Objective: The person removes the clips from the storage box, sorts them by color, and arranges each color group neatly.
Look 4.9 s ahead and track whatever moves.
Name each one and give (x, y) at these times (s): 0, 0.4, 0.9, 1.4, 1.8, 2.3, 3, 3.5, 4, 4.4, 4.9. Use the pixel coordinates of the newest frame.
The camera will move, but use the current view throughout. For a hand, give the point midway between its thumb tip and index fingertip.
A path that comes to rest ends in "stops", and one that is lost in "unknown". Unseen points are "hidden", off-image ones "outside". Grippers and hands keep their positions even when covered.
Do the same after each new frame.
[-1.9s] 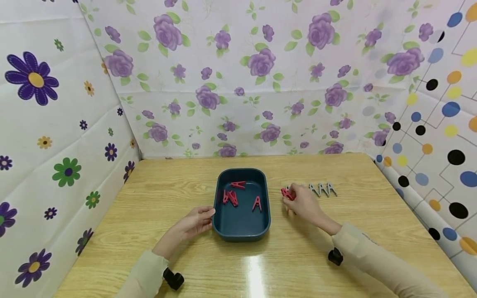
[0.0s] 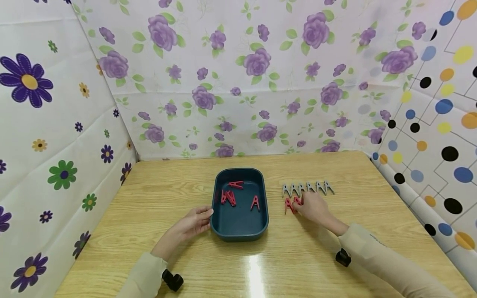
right hand: (295, 205) (295, 201) (288, 195) (278, 187) (270, 185) (262, 183) (249, 183) (242, 182) (239, 182) stops

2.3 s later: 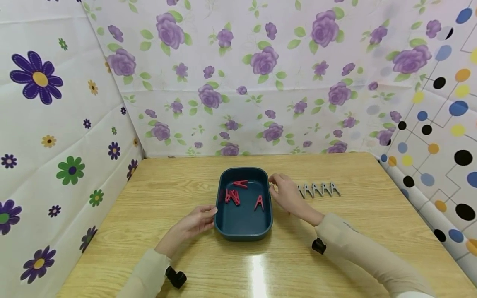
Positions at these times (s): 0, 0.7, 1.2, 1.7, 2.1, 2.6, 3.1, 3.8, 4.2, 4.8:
right hand: (266, 183) (254, 183) (247, 182) (244, 182) (243, 184) (242, 184) (241, 185) (241, 180) (244, 178) (249, 180)

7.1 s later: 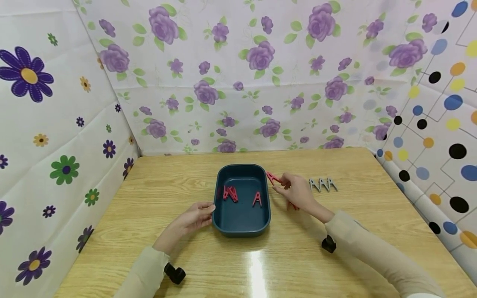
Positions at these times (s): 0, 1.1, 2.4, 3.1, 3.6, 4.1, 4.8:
red clip: (273, 179) (285, 186) (311, 196) (310, 200) stops
right hand: (273, 185) (285, 193) (309, 201) (308, 206) (309, 208) (307, 198) (296, 188)

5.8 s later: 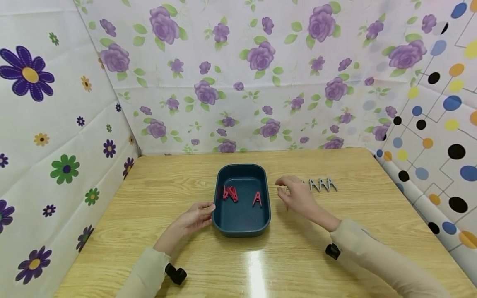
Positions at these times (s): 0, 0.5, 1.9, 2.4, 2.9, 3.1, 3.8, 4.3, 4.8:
red clip: (257, 198) (257, 198) hidden (247, 205) (243, 194) (245, 192) (253, 189) (262, 190) (272, 188)
right hand: (273, 185) (260, 195) (248, 209) (249, 206) (244, 195) (246, 192) (253, 193) (261, 193) (270, 191)

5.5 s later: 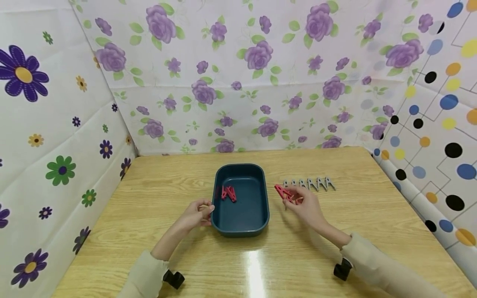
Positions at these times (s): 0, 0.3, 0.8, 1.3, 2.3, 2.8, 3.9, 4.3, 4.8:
red clip: (282, 191) (287, 193) (298, 197) (309, 199) (318, 199) stops
right hand: (280, 194) (284, 195) (293, 199) (302, 200) (313, 200) (312, 198) (304, 193) (296, 189) (286, 186)

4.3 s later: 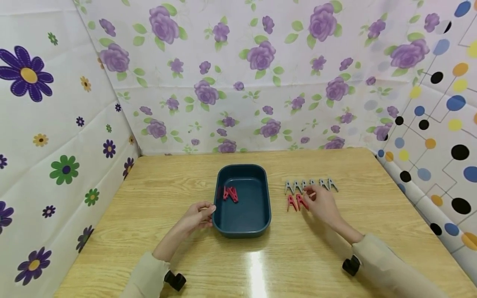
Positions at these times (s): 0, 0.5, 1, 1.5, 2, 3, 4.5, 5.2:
red clip: (233, 195) (233, 195) (233, 195) (233, 195) (233, 195) (233, 196) (246, 188) (246, 196)
right hand: (298, 190) (289, 187) (273, 187) (259, 189) (247, 193) (233, 192) (245, 189) (245, 196)

